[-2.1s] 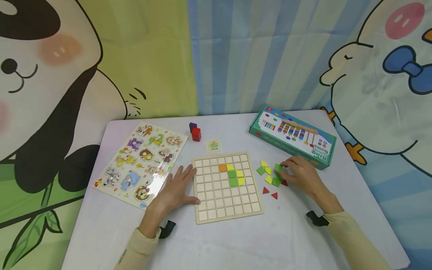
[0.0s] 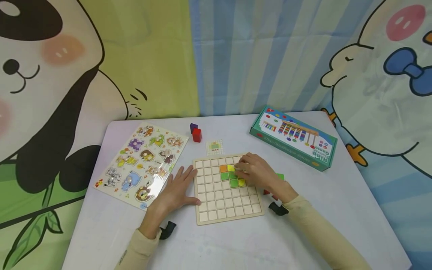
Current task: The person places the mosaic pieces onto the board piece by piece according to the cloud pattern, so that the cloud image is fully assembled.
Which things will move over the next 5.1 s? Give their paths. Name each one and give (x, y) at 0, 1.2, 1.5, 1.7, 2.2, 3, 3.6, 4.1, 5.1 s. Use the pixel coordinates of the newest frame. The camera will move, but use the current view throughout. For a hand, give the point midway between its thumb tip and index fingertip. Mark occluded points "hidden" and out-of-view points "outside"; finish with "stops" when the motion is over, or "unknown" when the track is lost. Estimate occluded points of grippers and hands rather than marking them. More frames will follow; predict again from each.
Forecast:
green square tile: (280, 177) (280, 177) (279, 177) (279, 176) (269, 172) (228, 182) stops
right hand: (234, 172) (282, 179) (281, 180) (281, 179) (270, 176) (228, 184) (226, 186) (228, 183) (266, 166)

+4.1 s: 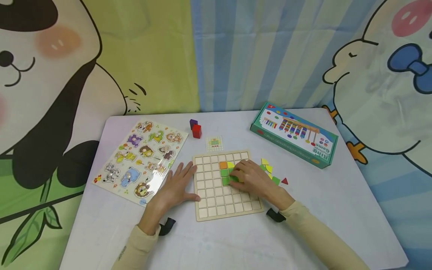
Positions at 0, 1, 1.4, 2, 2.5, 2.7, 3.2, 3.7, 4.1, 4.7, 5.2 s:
yellow trapezoid tile: (269, 168) (269, 168) (269, 168) (268, 168) (267, 168) (267, 168) (267, 169) (268, 170) (267, 169) (255, 162) (223, 163)
right hand: (228, 180) (266, 164) (263, 164) (268, 168) (265, 170) (264, 170) (266, 171) (268, 171) (269, 172) (255, 165) (224, 165)

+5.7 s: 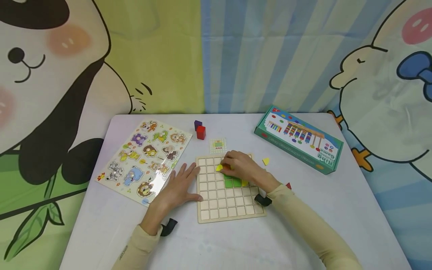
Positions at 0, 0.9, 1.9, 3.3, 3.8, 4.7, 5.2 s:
green square tile: hidden hidden (263, 172) (224, 172) (220, 175) stops
right hand: (219, 170) (226, 166) (265, 174) (224, 173) (219, 178) (228, 175) (258, 176)

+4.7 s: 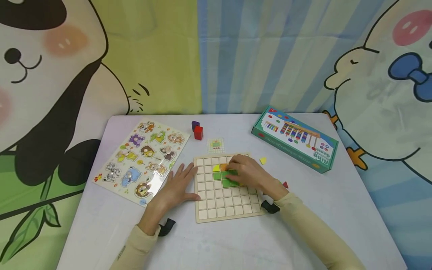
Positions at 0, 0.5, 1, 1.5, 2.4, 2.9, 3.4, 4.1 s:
green square tile: hidden hidden (276, 183) (277, 184) (233, 175) (219, 183) stops
right hand: (225, 175) (255, 176) (275, 185) (277, 187) (231, 178) (219, 186) (218, 187) (233, 175)

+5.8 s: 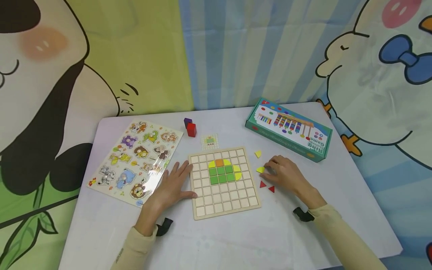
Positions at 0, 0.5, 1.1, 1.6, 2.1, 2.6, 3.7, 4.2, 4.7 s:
yellow trapezoid tile: (261, 170) (260, 168) (232, 161) (207, 171) stops
right hand: (262, 173) (261, 171) (232, 165) (207, 173) (204, 176) (206, 175) (257, 156) stops

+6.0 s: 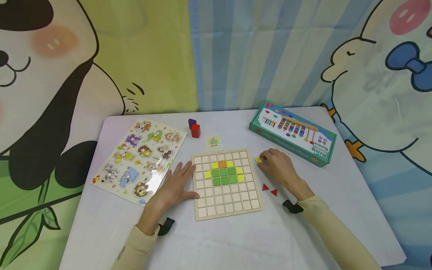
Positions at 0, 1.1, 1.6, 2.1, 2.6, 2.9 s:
yellow trapezoid tile: (259, 160) (235, 165) (211, 178) (208, 182) stops
right hand: (258, 163) (233, 168) (210, 181) (208, 184) stops

